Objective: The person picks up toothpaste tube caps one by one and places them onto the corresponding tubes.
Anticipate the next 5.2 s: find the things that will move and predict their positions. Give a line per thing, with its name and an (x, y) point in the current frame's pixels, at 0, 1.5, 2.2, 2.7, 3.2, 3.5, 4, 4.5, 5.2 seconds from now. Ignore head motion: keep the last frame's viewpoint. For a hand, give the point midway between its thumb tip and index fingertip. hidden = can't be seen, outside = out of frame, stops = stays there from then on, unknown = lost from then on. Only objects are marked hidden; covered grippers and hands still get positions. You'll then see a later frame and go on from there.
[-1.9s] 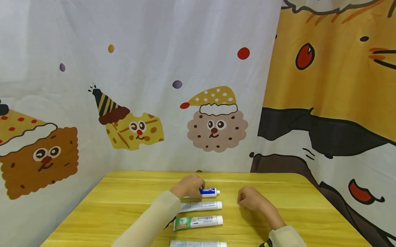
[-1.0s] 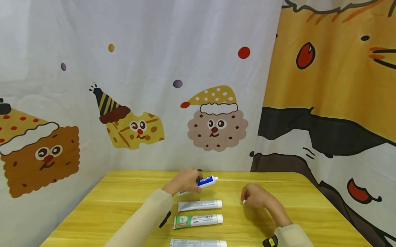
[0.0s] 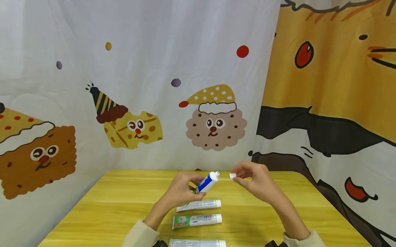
small white toothpaste cap: (233, 176) (228, 180) stops

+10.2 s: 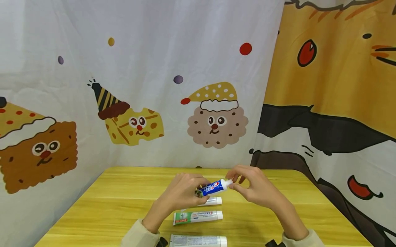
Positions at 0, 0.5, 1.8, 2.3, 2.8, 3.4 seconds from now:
blue and white toothpaste tube: (205, 190) (206, 191) (206, 190) (207, 189) (208, 186) (201, 180)
small white toothpaste cap: (230, 183) (230, 183) (229, 182) (230, 180) (230, 177) (220, 174)
left hand: (211, 194) (211, 194) (212, 194) (212, 192) (214, 189) (206, 184)
right hand: (229, 184) (229, 187) (229, 185) (230, 183) (232, 181) (235, 175)

